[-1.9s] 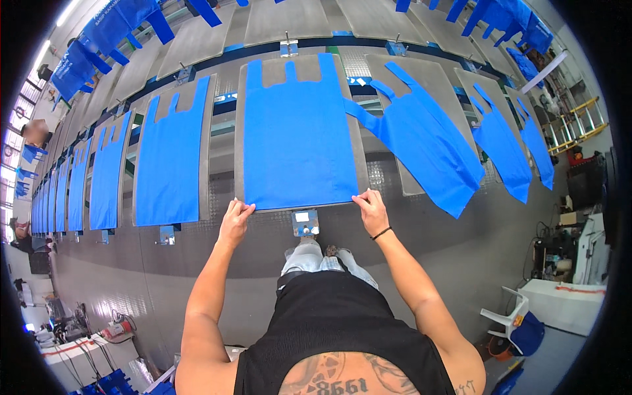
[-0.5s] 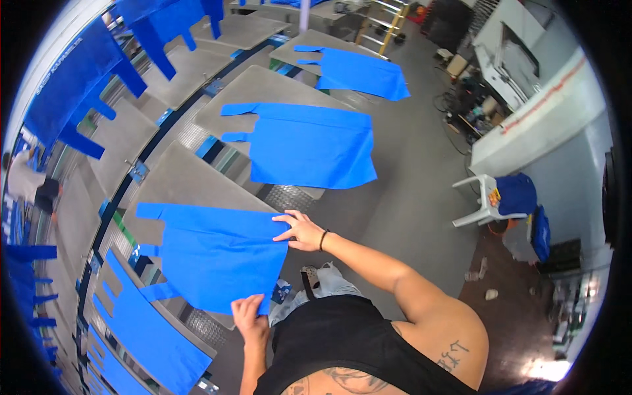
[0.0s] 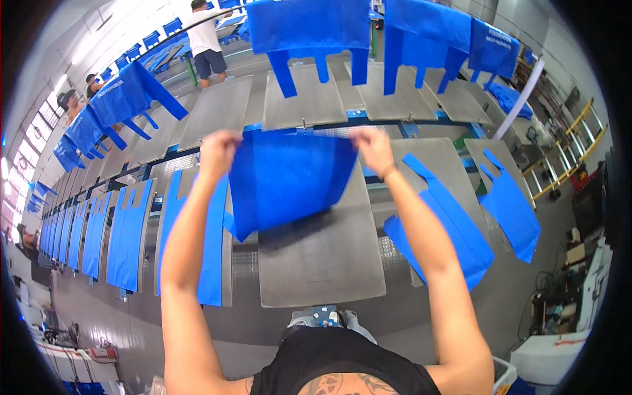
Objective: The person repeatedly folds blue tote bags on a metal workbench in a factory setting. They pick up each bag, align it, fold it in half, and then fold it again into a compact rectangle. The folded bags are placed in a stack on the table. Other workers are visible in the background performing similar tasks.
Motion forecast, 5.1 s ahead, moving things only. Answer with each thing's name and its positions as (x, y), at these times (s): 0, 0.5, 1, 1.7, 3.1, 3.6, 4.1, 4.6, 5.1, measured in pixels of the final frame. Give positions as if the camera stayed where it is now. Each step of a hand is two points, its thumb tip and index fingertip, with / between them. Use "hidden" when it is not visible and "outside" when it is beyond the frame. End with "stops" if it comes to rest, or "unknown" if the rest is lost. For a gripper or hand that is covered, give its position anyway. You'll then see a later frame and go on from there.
blue tote bag: (288, 178) (302, 122) (318, 208) (318, 225) (317, 238) (322, 241) (326, 237) stops
blue tote bag: (452, 232) (452, 232) (452, 232) (452, 232) (452, 232) (452, 232) (444, 246) (455, 224) (471, 101)
left hand: (233, 148)/(241, 140) (220, 152)/(226, 136) (278, 263)/(279, 256) (276, 286)/(276, 282) (271, 303)/(276, 298) (265, 307)/(275, 298) (379, 310)/(387, 293) (441, 216)/(445, 213) (459, 95)/(468, 88)
right hand: (362, 143)/(354, 138) (382, 150)/(376, 140) (370, 253)/(369, 251) (372, 277)/(370, 275) (377, 294)/(371, 290) (375, 299)/(369, 294) (484, 272)/(484, 254) (495, 218)/(491, 215) (530, 126)/(530, 119)

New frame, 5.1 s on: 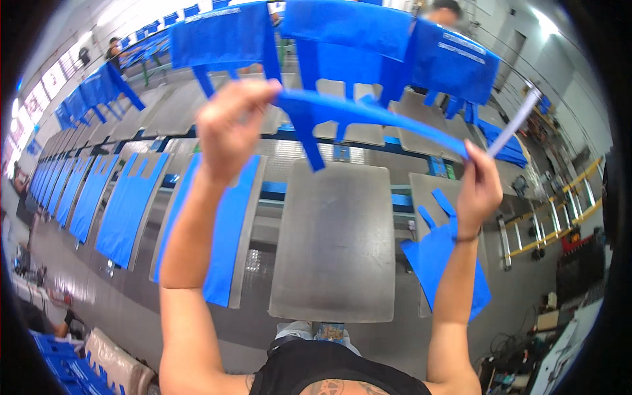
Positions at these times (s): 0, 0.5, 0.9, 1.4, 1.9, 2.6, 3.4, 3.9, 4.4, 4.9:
blue tote bag: (360, 111) (338, 206) (341, 235) (341, 247) stops
blue tote bag: (434, 267) (434, 267) (434, 267) (434, 267) (434, 267) (434, 267) (438, 273) (444, 263) (485, 136) (443, 208)
left hand: (266, 99)/(277, 87) (290, 250)/(294, 245) (289, 289)/(292, 285) (285, 296)/(286, 294) (282, 304)/(285, 301) (272, 313)/(285, 306) (436, 335)/(451, 321) (440, 290)/(444, 285) (506, 133)/(512, 124) (422, 246)/(427, 240)
right hand: (468, 157)/(467, 145) (384, 262)/(382, 259) (382, 297)/(380, 293) (379, 304)/(377, 301) (379, 312)/(376, 308) (380, 319)/(376, 315) (481, 308)/(479, 298) (496, 275)/(496, 273) (552, 170)/(554, 164) (477, 253)/(477, 251)

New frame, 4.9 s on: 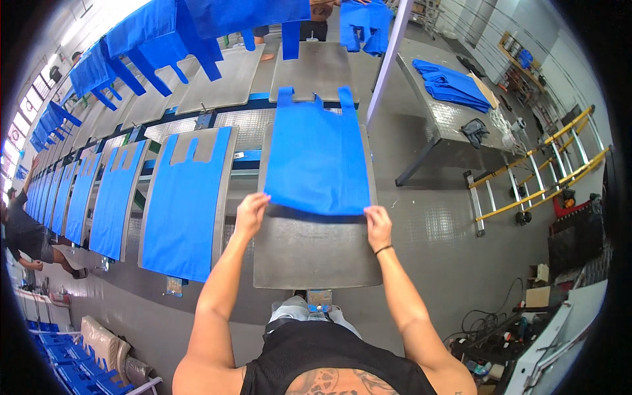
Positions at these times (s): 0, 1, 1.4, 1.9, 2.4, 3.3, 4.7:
blue tote bag: (316, 158) (318, 213) (317, 219) (314, 215) stops
blue tote bag: (363, 25) (363, 25) (363, 25) (363, 25) (363, 25) (363, 25) (313, 20)
left hand: (267, 203)/(270, 196) (266, 275)/(268, 270) (261, 282)/(268, 276) (322, 318)/(323, 312) (407, 295)/(401, 292) (391, 179)/(387, 185) (337, 47)/(334, 46)
right hand: (368, 213)/(367, 209) (370, 276)/(366, 271) (372, 282)/(367, 276) (354, 333)/(349, 328) (431, 294)/(427, 293) (412, 125)/(412, 130) (299, 49)/(292, 47)

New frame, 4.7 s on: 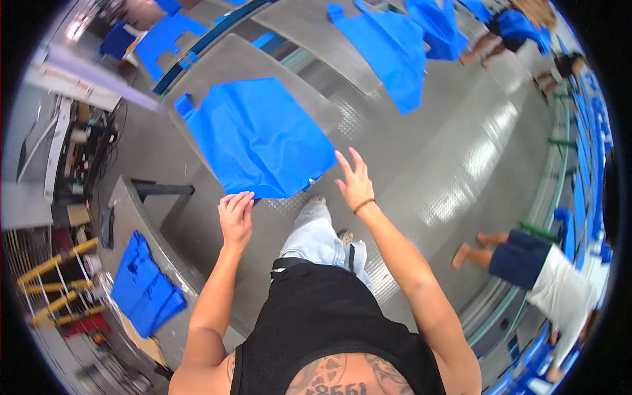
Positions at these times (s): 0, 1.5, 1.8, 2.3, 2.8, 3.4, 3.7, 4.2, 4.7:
blue tote bag: (259, 136) (236, 102) (243, 114) (249, 117) (251, 121) (244, 122) stops
blue tote bag: (387, 49) (387, 49) (387, 49) (387, 49) (387, 49) (387, 49) (384, 54) (395, 5) outside
left hand: (253, 202)/(253, 193) (237, 180)/(236, 175) (247, 193)/(247, 188) (256, 204)/(255, 196) (258, 214)/(259, 201) (342, 148)/(340, 134) (397, 122)/(399, 101) (413, 16)/(411, 1) outside
right hand: (345, 180)/(343, 155) (318, 109)/(313, 107) (328, 119)/(322, 117) (339, 124)/(331, 123) (345, 130)/(335, 128) (415, 74)/(409, 68) (417, 98)/(412, 87) (430, 21)/(424, 10) outside

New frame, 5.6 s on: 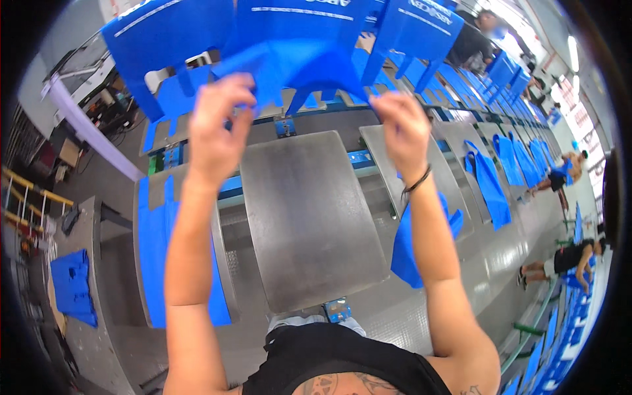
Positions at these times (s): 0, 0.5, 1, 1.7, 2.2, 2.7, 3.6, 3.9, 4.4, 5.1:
blue tote bag: (296, 64) (306, 193) (315, 221) (317, 234) (318, 237) (315, 238) (314, 232) (313, 233) (315, 228) (315, 228)
blue tote bag: (410, 247) (410, 247) (410, 247) (410, 247) (410, 247) (410, 247) (410, 247) (410, 247) (410, 247) (416, 225)
left hand: (244, 109)/(245, 98) (267, 250)/(266, 245) (276, 286)/(277, 281) (276, 301)/(277, 297) (275, 306)/(278, 300) (275, 311)/(280, 304) (294, 229)/(280, 210) (274, 197)/(261, 182) (277, 188)/(263, 173) (412, 283)/(422, 258)
right hand: (384, 111)/(370, 101) (355, 229)/(351, 225) (367, 263)/(364, 261) (371, 274)/(367, 272) (374, 278)/(369, 275) (378, 281)/(371, 278) (335, 214)/(341, 193) (327, 197)/(338, 175) (335, 209)/(339, 188) (427, 280)/(432, 264)

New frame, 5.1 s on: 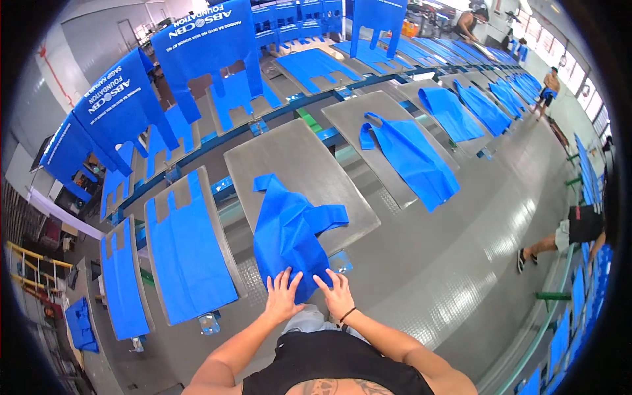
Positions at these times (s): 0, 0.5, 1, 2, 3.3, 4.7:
blue tote bag: (291, 237) (298, 238) (298, 198) (256, 136) (294, 196) (298, 203)
left hand: (300, 301)/(298, 274) (285, 276)/(283, 263) (295, 231)/(275, 194) (233, 192)/(237, 181) (283, 270)/(284, 262) (284, 280)/(288, 270)
right hand: (322, 295)/(317, 278) (311, 287)/(309, 266) (305, 196)/(300, 172) (319, 152)/(319, 141) (360, 217)/(362, 218) (364, 222)/(368, 223)

